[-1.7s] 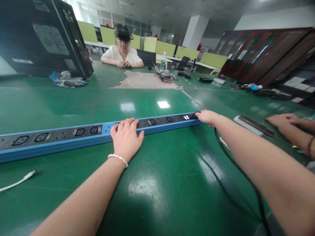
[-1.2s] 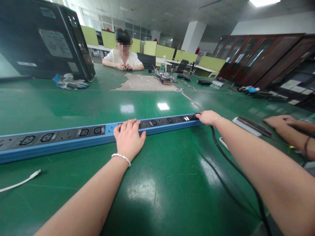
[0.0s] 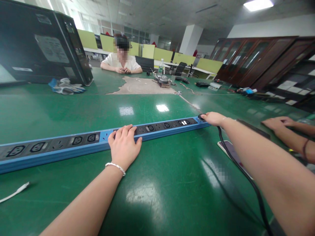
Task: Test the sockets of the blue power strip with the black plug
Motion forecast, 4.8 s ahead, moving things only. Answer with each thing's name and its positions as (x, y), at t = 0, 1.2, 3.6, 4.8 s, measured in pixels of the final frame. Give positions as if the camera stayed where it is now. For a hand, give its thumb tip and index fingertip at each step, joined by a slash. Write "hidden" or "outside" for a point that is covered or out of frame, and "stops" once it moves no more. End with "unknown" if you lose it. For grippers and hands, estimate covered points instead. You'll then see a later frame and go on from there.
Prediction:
black plug with cord: (202, 117) (200, 118) hidden (207, 121)

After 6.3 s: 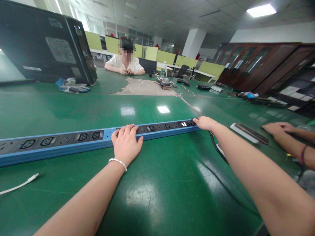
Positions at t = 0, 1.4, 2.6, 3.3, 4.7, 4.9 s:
black plug with cord: (195, 121) (195, 121) (194, 121) (195, 121) (195, 118) (185, 122)
right hand: (193, 119)/(198, 124) (192, 120)/(196, 125) (191, 120)/(195, 124) (192, 120)/(196, 125) (196, 118)/(196, 125) (186, 119)/(189, 127)

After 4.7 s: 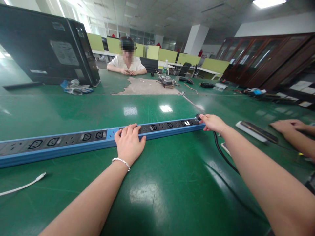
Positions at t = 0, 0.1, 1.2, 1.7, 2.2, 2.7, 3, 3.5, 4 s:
black plug with cord: (199, 117) (188, 120) (179, 121) (179, 121) (178, 120) (179, 121) stops
right hand: (200, 116)/(199, 124) (189, 118)/(192, 126) (178, 119)/(182, 124) (178, 118)/(181, 124) (177, 118)/(180, 123) (178, 118)/(180, 124) (178, 118)/(181, 124) (177, 121)/(182, 126) (176, 122)/(181, 127)

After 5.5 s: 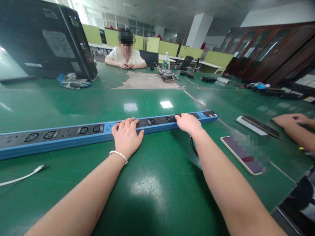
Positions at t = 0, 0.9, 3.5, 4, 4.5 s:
black plug with cord: (177, 117) (172, 115) hidden (138, 123) (146, 122)
left hand: (142, 129)/(139, 122) (142, 129)/(139, 121) (142, 129)/(139, 121) (141, 129)/(138, 120) (146, 131)/(148, 118)

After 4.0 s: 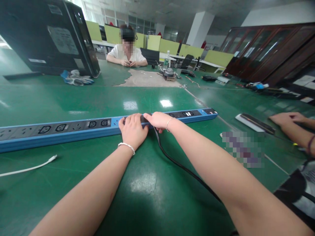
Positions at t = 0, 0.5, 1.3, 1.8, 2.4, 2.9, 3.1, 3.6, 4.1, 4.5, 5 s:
black plug with cord: (143, 119) (151, 118) (151, 118) (150, 118) (150, 119) (132, 106) (113, 114) (114, 116) (117, 119) stops
left hand: (146, 124)/(143, 116) (150, 126)/(153, 113) (148, 118)/(154, 115) (149, 119)/(153, 116) (151, 119)/(153, 116) (133, 109)/(133, 103) (116, 116)/(114, 112) (114, 118)/(114, 114) (118, 121)/(119, 118) (119, 124)/(120, 120) (120, 124)/(120, 120)
right hand: (144, 115)/(150, 127) (160, 119)/(158, 114) stops

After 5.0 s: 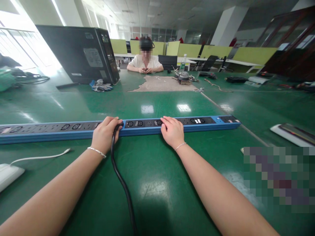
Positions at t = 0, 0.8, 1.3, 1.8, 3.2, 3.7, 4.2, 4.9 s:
black plug with cord: (119, 123) (118, 123) (117, 121) (77, 117) (76, 124) (83, 123) (84, 125) (86, 124)
left hand: (120, 127)/(122, 123) (120, 126)/(121, 123) (118, 124)/(119, 121) (77, 120)/(73, 114) (76, 128)/(74, 122) (79, 128)/(84, 122) (77, 129)/(85, 124) (88, 123)/(86, 120)

